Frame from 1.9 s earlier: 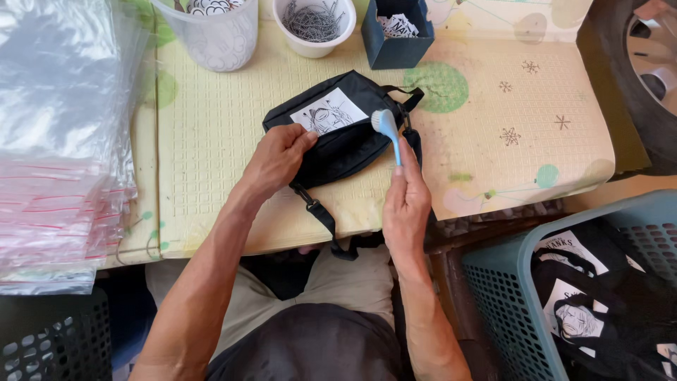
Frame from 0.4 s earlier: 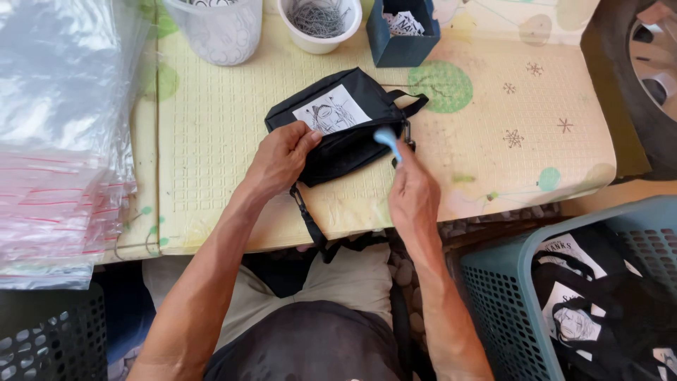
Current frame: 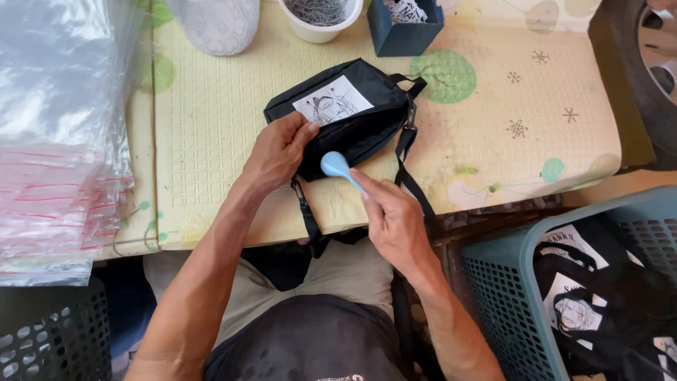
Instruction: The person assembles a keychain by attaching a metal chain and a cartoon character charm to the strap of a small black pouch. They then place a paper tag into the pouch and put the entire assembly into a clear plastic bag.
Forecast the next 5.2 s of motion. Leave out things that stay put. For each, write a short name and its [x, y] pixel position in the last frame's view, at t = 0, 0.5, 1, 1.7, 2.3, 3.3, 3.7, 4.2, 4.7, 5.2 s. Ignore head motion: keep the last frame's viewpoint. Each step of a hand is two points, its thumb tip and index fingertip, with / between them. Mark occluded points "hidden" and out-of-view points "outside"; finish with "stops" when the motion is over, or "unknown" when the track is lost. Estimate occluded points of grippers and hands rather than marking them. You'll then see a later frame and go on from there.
small light blue brush: [346, 174] [470, 126] [454, 141] stops
left hand: [314, 124]/[311, 141] [319, 128]/[313, 141] [318, 128]/[313, 142] [323, 137]/[317, 144] [320, 162]/[317, 148] [317, 138]/[314, 137] [314, 139]/[313, 130] [308, 138]/[312, 132] [310, 135]/[313, 129] [314, 137]/[318, 131]
right hand: [365, 195]/[349, 173] [477, 148]/[483, 133] [341, 216]/[344, 210] [341, 147]/[351, 148] [346, 223]/[374, 197] [340, 163]/[326, 147] [338, 163]/[329, 150] [313, 164]/[316, 166] [308, 164]/[309, 165] [284, 166]/[299, 170]

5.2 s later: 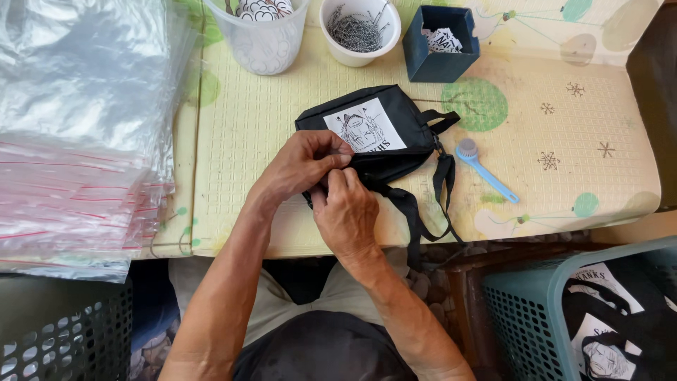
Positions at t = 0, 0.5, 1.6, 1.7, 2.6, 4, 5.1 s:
left hand: [348, 159]/[351, 154] [351, 156]/[355, 157] [364, 181]/[361, 177] [368, 183]/[362, 180] [365, 160]/[357, 157] [370, 166]/[367, 166] [371, 168]/[369, 168]
right hand: [315, 184]/[330, 190] [325, 191]/[333, 191] [432, 230]/[460, 207] [435, 220]/[439, 202] [388, 163]/[389, 159] [401, 189]/[424, 174] [373, 205]/[377, 178]

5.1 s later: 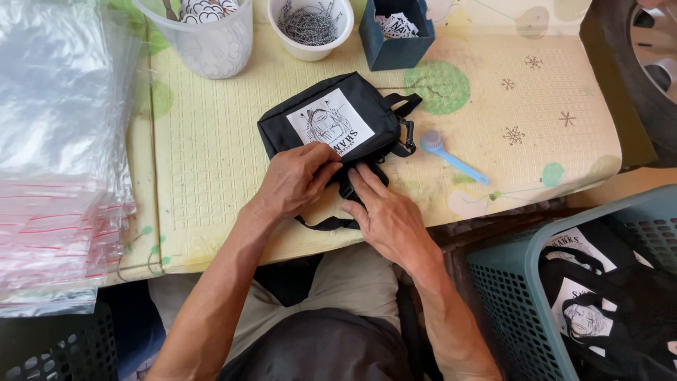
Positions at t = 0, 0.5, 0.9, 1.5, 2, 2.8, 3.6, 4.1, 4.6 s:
right hand: [343, 200]/[345, 173] [375, 175]/[394, 158] [368, 154]/[364, 159] [383, 159]/[399, 146] [362, 176]/[391, 158] [385, 165]/[394, 159] [388, 153]/[397, 148] [350, 179]/[351, 179] [322, 195]/[334, 191]

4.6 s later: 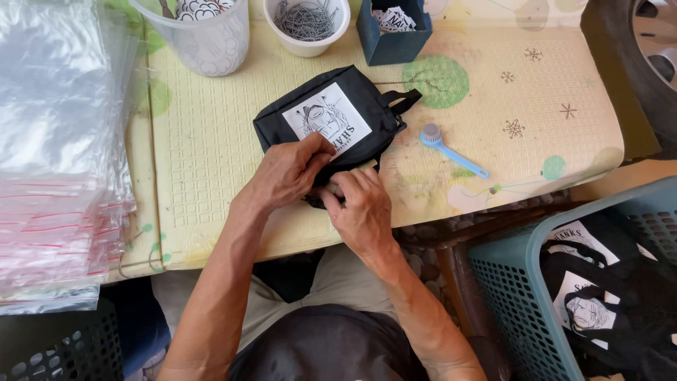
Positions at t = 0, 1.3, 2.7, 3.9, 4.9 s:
small black pouch with cartoon patch and strap: [326, 121] [325, 127] [315, 133] stops
left hand: [328, 158]/[328, 155] [328, 192]/[326, 177] [355, 166]/[347, 165] [353, 169]/[347, 164] [358, 171]/[348, 167]
right hand: [320, 190]/[332, 186] [379, 165]/[393, 161] [384, 156]/[402, 124] [379, 161]/[394, 146] [374, 159]/[396, 137]

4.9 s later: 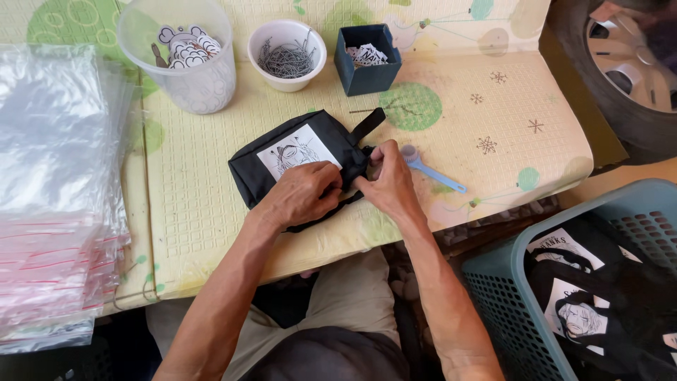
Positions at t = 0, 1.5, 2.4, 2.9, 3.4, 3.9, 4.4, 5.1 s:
small black pouch with cartoon patch and strap: [299, 163] [295, 162] [293, 163] [293, 163] [288, 164] [283, 167] stops
left hand: [341, 193]/[332, 189] [335, 191]/[335, 186] [336, 189]/[330, 188] [334, 188]/[327, 189] [337, 191]/[329, 180] [334, 182]/[329, 178] [330, 179]/[325, 178] [333, 186]/[328, 184]
right hand: [357, 181]/[376, 159] [354, 182]/[361, 178] [363, 174]/[370, 178] [362, 177]/[367, 182] [355, 178]/[361, 181] [356, 174]/[362, 174] [351, 175]/[356, 169] [347, 168]/[356, 167]

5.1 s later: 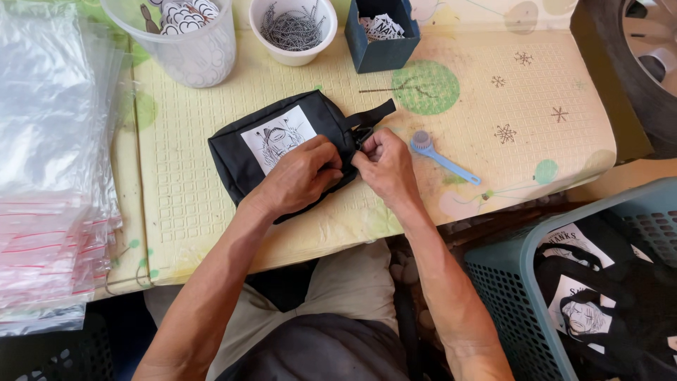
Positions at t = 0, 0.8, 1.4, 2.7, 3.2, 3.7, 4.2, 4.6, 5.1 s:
short metal ball chain: hidden hidden hidden hidden hidden hidden [316, 5] outside [324, 146]
left hand: [339, 174]/[334, 171] [339, 169]/[333, 167] [339, 166]/[336, 167] [342, 165]/[340, 158] [345, 167]/[339, 154] [338, 164]/[330, 151] [336, 165]/[333, 150] [316, 107]/[320, 120] [324, 119]/[318, 111]
right hand: [354, 154]/[364, 153] [363, 162]/[359, 164] [359, 165]/[358, 169] [356, 161]/[355, 163] [349, 56]/[345, 61] outside outside outside [334, 167]/[336, 166]

